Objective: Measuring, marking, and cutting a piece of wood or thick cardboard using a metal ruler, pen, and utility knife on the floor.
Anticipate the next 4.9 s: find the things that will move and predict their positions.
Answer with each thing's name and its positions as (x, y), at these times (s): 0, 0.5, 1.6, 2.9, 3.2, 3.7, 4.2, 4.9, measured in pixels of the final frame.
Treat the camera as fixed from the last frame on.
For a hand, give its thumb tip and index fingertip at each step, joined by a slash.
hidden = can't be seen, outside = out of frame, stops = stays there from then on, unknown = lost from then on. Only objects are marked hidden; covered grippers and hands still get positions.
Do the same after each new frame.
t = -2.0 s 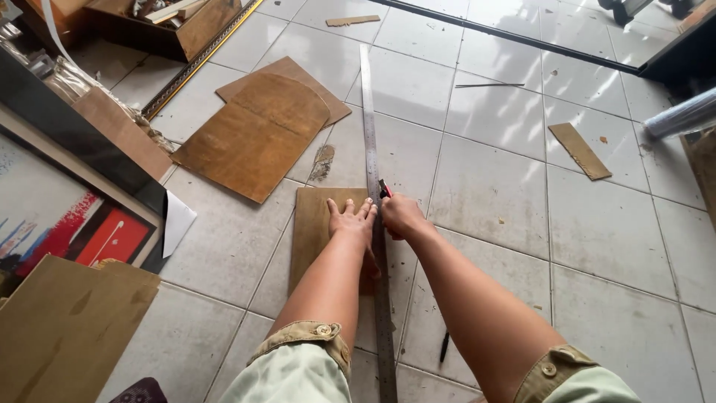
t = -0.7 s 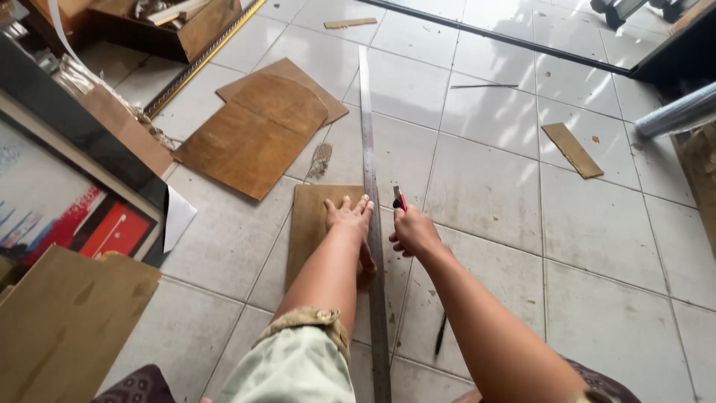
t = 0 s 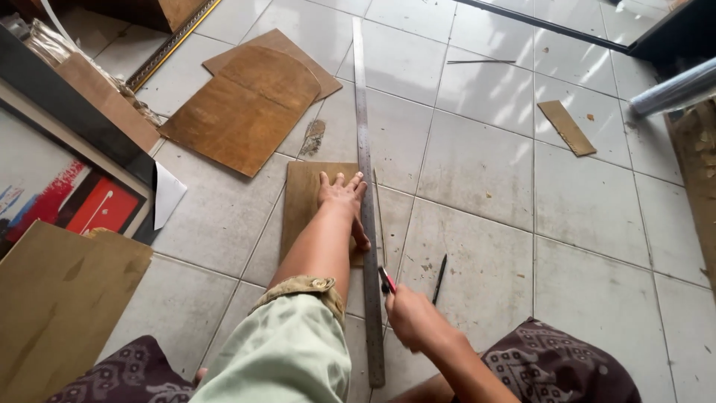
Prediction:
long steel ruler: (366, 179) (369, 180) (431, 162) (422, 152) stops
red utility knife: (389, 284) (389, 262) (519, 249) (520, 270) stops
small rectangular plywood piece: (322, 213) (322, 213) (333, 231) (346, 221) (354, 223) (381, 249) (369, 237) (377, 234)
left hand: (367, 248)/(363, 186) (365, 240)/(346, 199) (327, 265)/(291, 245) (311, 235)/(307, 242) (319, 236)/(320, 239) (347, 252)/(347, 258) (332, 244)/(323, 246) (330, 234)/(325, 228)
right hand: (392, 296)/(395, 315) (367, 297)/(390, 279) (501, 268)/(536, 260) (509, 244)/(494, 257) (406, 256)/(404, 258) (432, 241)/(418, 238) (430, 238)/(413, 238) (440, 233)/(440, 240)

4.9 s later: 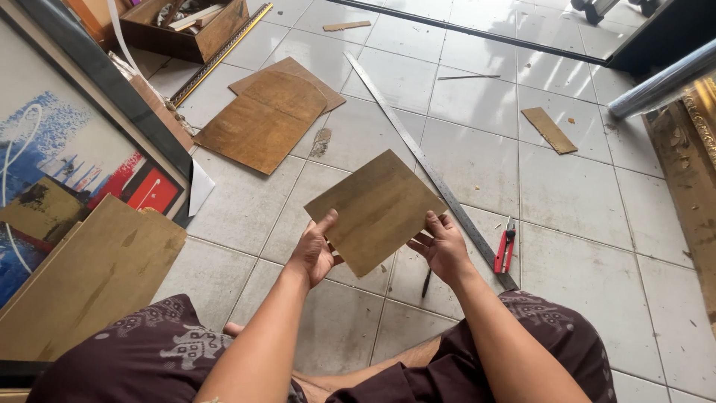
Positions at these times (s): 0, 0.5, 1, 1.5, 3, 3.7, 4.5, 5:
small rectangular plywood piece: (376, 212) (352, 214) (312, 213) (109, 281) (81, 282) stops
brown plywood piece with curved end: (262, 121) (262, 121) (262, 121) (262, 121) (262, 121) (262, 121) (267, 96) (348, 156)
left hand: (336, 210)/(332, 210) (327, 208)/(308, 210) (252, 224)/(258, 209) (58, 353)/(43, 356) (300, 149)/(307, 163) (242, 169)/(244, 171) (250, 145)/(255, 166) (277, 211)/(267, 214)
right hand: (430, 211)/(431, 217) (470, 207)/(446, 222) (355, 206)/(365, 189) (167, 217)/(159, 201) (360, 161)/(339, 177) (283, 161)/(297, 167) (282, 141)/(284, 150) (393, 216)/(395, 205)

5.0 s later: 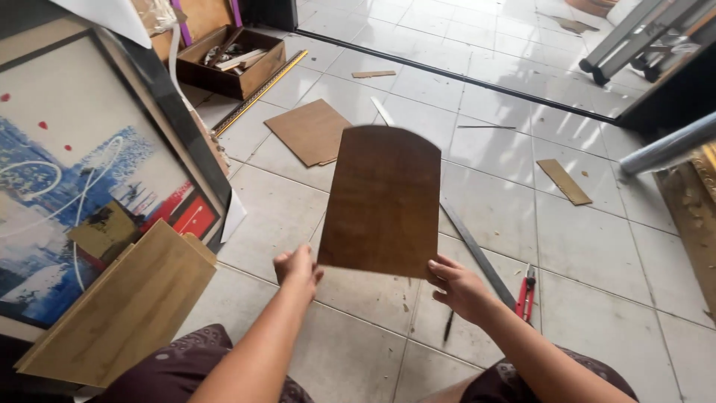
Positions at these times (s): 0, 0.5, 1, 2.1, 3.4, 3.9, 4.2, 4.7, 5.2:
long steel ruler: (450, 213) (450, 213) (442, 209) (488, 214) (469, 267) (477, 288) (473, 288) (464, 286) (461, 286)
brown plywood piece with curved end: (383, 201) (383, 237) (357, 251) (365, 246) (357, 238) (355, 232) (344, 225) stops
left hand: (309, 248)/(298, 251) (326, 282)/(320, 264) (279, 251)/(285, 241) (337, 233)/(332, 211) (339, 267)/(311, 228) (352, 261)/(308, 231) (341, 234)/(297, 229) (320, 210)/(298, 211) (319, 209)/(297, 214)
right hand: (427, 264)/(427, 252) (427, 286)/(422, 287) (474, 277)/(484, 261) (532, 240)/(531, 268) (482, 271)/(500, 297) (508, 296)/(513, 318) (506, 297)/(510, 315) (505, 297)/(510, 316) (500, 296)/(508, 316)

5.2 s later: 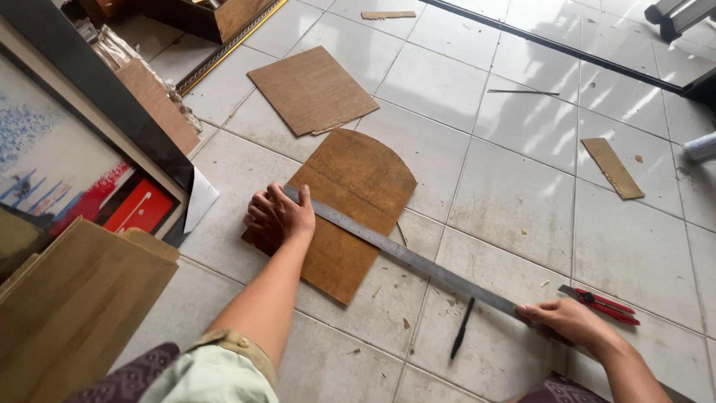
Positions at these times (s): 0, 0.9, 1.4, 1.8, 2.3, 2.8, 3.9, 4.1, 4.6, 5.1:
long steel ruler: (472, 291) (494, 289) (483, 296) (474, 304) (485, 311) (485, 310) (468, 298) stops
black pen: (462, 327) (462, 327) (462, 327) (462, 327) (462, 327) (446, 340) (400, 228) (387, 232) stops
brown plywood piece with curved end: (336, 213) (349, 219) (349, 224) (362, 224) stops
left hand: (306, 187)/(279, 192) (297, 257)/(282, 233) (288, 241)/(253, 237) (282, 235)/(249, 236) (281, 237)/(256, 240) (283, 240)/(259, 242) stops
right hand: (519, 309)/(526, 331) (543, 300)/(557, 328) (537, 308)/(545, 325) (528, 309)/(541, 335) (535, 313)/(542, 320) (438, 350)/(435, 337) (369, 235)/(374, 238) (365, 242)/(368, 248) stops

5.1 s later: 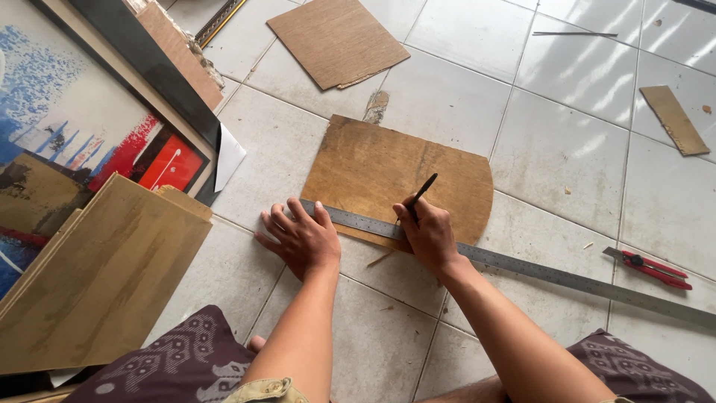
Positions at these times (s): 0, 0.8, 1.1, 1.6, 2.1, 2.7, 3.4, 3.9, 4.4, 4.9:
long steel ruler: (506, 262) (523, 266) (530, 272) (553, 251) (555, 240) (536, 236) (504, 220) stops
black pen: (418, 196) (470, 212) (515, 267) (526, 249) (538, 237) (530, 240) (508, 226) (504, 222) (528, 202) (435, 179)
brown plywood piece with curved end: (396, 185) (396, 185) (396, 185) (395, 191) (392, 223) (384, 264) (383, 258) stops
left hand: (316, 205)/(295, 205) (318, 204)/(297, 206) (321, 204)/(296, 205) (412, 239)/(391, 224) (397, 234)/(375, 228) (354, 220)/(322, 204) (335, 188)/(294, 190) (326, 187)/(296, 190) stops
right hand: (397, 207)/(400, 213) (453, 209)/(448, 208) (494, 275)/(498, 247) (504, 249)/(512, 228) (512, 236)/(521, 215) (504, 238)/(512, 218) (487, 229)/(488, 210) (480, 223)/(482, 202) (505, 185)/(489, 182) (397, 170)/(396, 183)

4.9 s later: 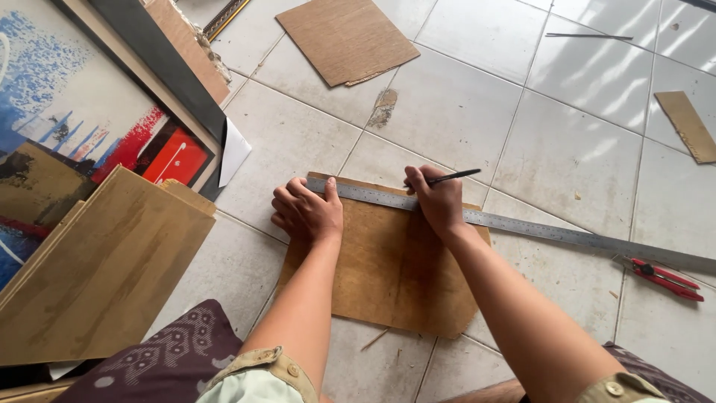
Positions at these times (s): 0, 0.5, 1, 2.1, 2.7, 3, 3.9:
long steel ruler: (506, 224) (504, 224) (505, 224) (534, 238) (549, 232) (554, 240) (508, 36)
black pen: (443, 179) (435, 178) (432, 180) (488, 199) (589, 252) (587, 257) (549, 106)
brown plywood piece with curved end: (386, 255) (386, 255) (386, 255) (386, 255) (386, 255) (393, 255) (422, 241)
left hand: (331, 182)/(303, 183) (331, 183)/(303, 183) (331, 183)/(303, 184) (332, 178)/(302, 183) (450, 324)/(448, 264) (386, 313)/(384, 235) (561, 204)/(530, 189)
right hand: (405, 168)/(403, 182) (405, 171)/(406, 189) (402, 174)/(404, 186) (445, 190)/(437, 204) (576, 255)/(584, 225) (573, 250)/(577, 234) (531, 77)/(524, 76)

